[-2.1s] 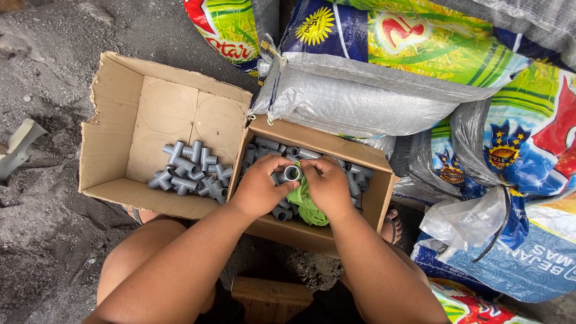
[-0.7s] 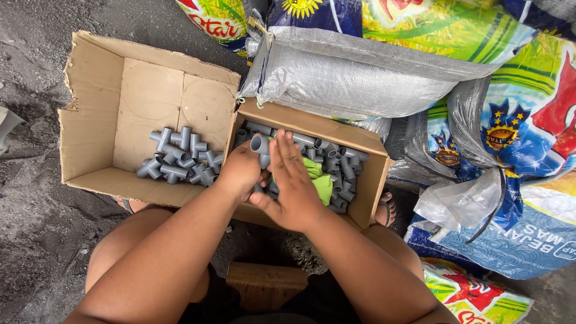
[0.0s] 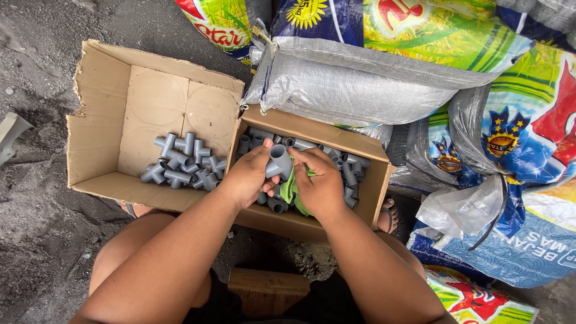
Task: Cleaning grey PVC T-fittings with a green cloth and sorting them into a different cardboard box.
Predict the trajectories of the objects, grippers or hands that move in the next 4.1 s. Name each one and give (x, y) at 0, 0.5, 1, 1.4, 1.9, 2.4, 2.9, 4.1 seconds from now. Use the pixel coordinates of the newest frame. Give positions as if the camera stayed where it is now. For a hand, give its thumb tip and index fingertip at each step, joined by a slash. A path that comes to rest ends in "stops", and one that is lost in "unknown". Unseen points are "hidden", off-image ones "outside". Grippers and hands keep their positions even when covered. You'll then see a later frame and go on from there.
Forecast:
green cloth: (292, 190) (289, 177) (292, 174) (295, 179) (295, 182) (290, 171) (289, 174) (285, 177)
left hand: (271, 140)/(283, 157) (278, 139)/(276, 156) (277, 138)/(275, 155) (273, 128)/(279, 149) (277, 137)/(281, 150) (282, 146)/(280, 159) (282, 141)/(285, 147) (267, 128)/(279, 141)
right hand: (298, 160)/(288, 148) (289, 164)/(289, 158) (296, 161)/(298, 162) (308, 157)/(309, 154) (293, 158)/(288, 158) (288, 165)/(282, 154) (290, 167)/(287, 152) (270, 186)/(280, 147)

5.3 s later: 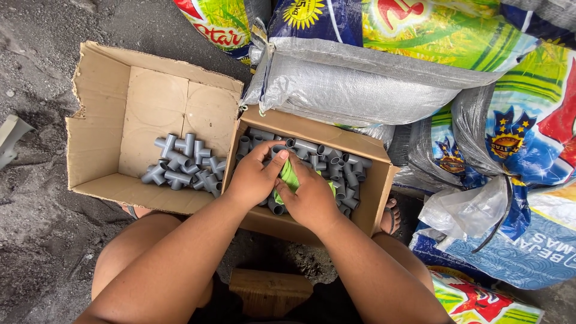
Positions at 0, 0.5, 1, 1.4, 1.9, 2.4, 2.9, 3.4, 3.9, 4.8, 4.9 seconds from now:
grey PVC T-fitting: (279, 157) (279, 160) (271, 159) (283, 159) (279, 164) (278, 165) (282, 164) (277, 165) (271, 163) stops
green cloth: (292, 179) (290, 179) (303, 180) (304, 182) (288, 190) (296, 185) (291, 177) (303, 182) (301, 183) (300, 180) (297, 179)
left hand: (281, 150)/(283, 143) (287, 154)/(288, 149) (274, 151)/(274, 151) (282, 153)/(279, 156) (285, 154)/(281, 156) (278, 146)/(279, 154) (285, 153)/(284, 155) (273, 146)/(275, 153) (268, 141)/(273, 156) stops
right hand: (275, 180)/(288, 150) (282, 178)/(289, 155) (272, 194)/(285, 165) (265, 198)/(269, 172) (279, 176)/(274, 168) (295, 164)/(289, 150) (281, 174)/(293, 149) (264, 192)/(288, 154) (261, 197)/(278, 153) (259, 201)/(277, 151) (265, 191)/(286, 145)

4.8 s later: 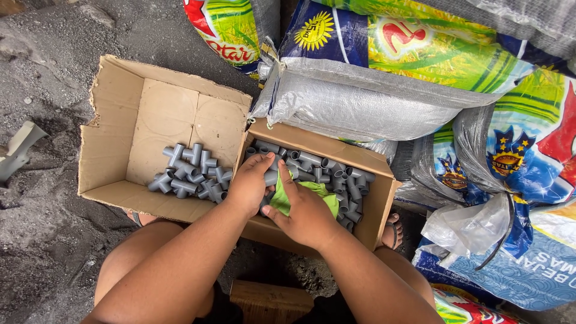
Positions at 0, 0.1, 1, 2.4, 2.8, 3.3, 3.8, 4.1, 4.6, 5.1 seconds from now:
grey PVC T-fitting: (274, 174) (275, 173) (277, 174) (277, 178) (290, 182) (289, 175) (278, 169) (285, 171) (283, 175) (286, 177)
green cloth: (304, 192) (301, 190) (303, 188) (305, 191) (297, 186) (299, 183) (298, 190) (297, 186) (299, 190) (292, 197)
left hand: (272, 152)/(274, 165) (273, 153)/(275, 167) (274, 154)/(278, 169) (270, 159)/(281, 165) (293, 167)/(294, 185) (284, 160)/(289, 172) (268, 150)/(279, 179) (270, 152)/(280, 179) (282, 161)/(283, 174) (291, 168)/(294, 175)
right hand: (264, 211)/(282, 162) (271, 202)/(292, 157) (273, 203)/(294, 155) (270, 208)/(287, 160) (286, 198)/(294, 156) (283, 194)/(301, 150) (269, 205)/(287, 157) (277, 197)/(297, 152) (276, 203)/(293, 157) (298, 189)/(294, 158)

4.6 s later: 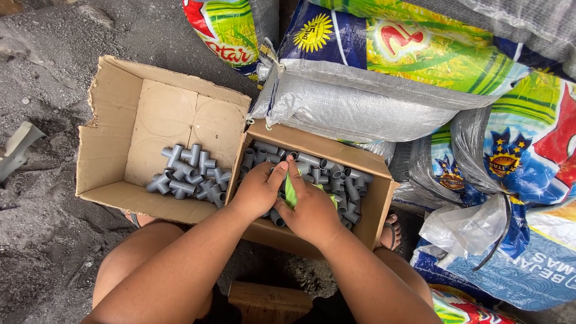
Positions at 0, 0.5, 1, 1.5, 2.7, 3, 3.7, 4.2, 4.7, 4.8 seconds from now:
grey PVC T-fitting: (282, 176) (284, 177) (283, 174) (281, 172) (284, 175) (284, 174) (294, 165) (287, 165) stops
left hand: (280, 161)/(282, 175) (289, 168)/(292, 175) (286, 166)/(289, 170) (285, 164)/(288, 170) (290, 168)/(289, 173) (287, 166)/(289, 172) (289, 166)/(291, 168) (290, 172)/(289, 171) (291, 168)/(291, 163) (290, 169)/(290, 164)
right hand: (275, 203)/(291, 157) (296, 189)/(292, 159) (289, 191)/(293, 155) (294, 177)/(294, 168) (301, 178)/(297, 170) (293, 185)/(293, 181) (292, 186)/(292, 181) (299, 176)/(299, 167) stops

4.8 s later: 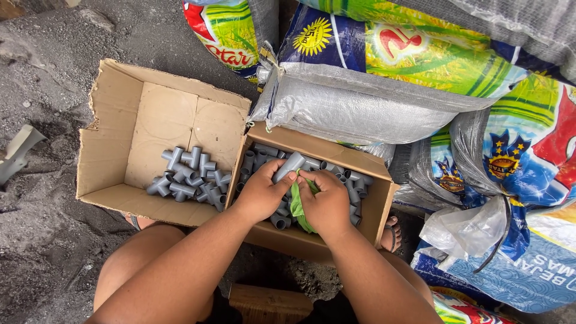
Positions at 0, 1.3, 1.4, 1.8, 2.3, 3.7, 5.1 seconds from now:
grey PVC T-fitting: (289, 167) (289, 185) (287, 185) (287, 175) (277, 168) (218, 164) (180, 173)
green cloth: (301, 202) (309, 214) (307, 212) (305, 196) (299, 206) (272, 212) (316, 207)
left hand: (292, 172)/(291, 167) (294, 190)/(296, 168) (293, 192)/(295, 168) (298, 183)/(292, 164) (274, 161)/(269, 159) (201, 188)/(181, 174) (309, 209)/(304, 194)
right hand: (302, 178)/(302, 171) (305, 181)/(302, 171) (298, 185)/(296, 175) (300, 184)/(304, 167) (299, 176)/(304, 179) (218, 177)/(225, 161) (318, 188)/(330, 176)

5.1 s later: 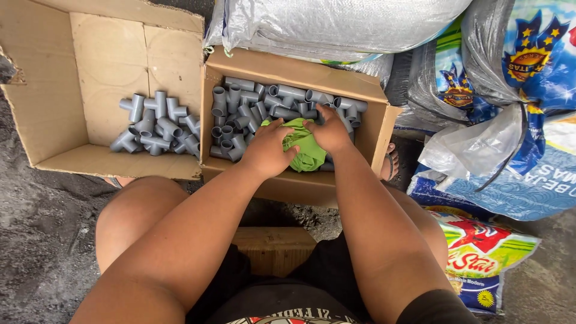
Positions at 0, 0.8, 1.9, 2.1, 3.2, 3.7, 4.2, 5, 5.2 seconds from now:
green cloth: (301, 144) (293, 157) (329, 156) (333, 144) (383, 143) (340, 150) (265, 126) (244, 84) (253, 86)
grey PVC T-fitting: hidden hidden hidden hidden (287, 113) (265, 123) (251, 91) (259, 79) (262, 77)
left hand: (294, 146)/(288, 130) (288, 150)/(277, 119) (308, 156)/(307, 156) (322, 146)/(317, 145) (286, 120)/(276, 113) (245, 116)/(254, 112) (224, 81)/(242, 75) (227, 62)/(257, 62) (238, 63)/(265, 65)
right hand: (304, 123)/(318, 107) (302, 129)/(302, 122) (336, 138)/(342, 131) (327, 165)/(323, 104) (375, 130)/(367, 128) (323, 121)/(307, 104) (249, 138)/(236, 103) (254, 107)/(246, 97) (265, 96)/(258, 84)

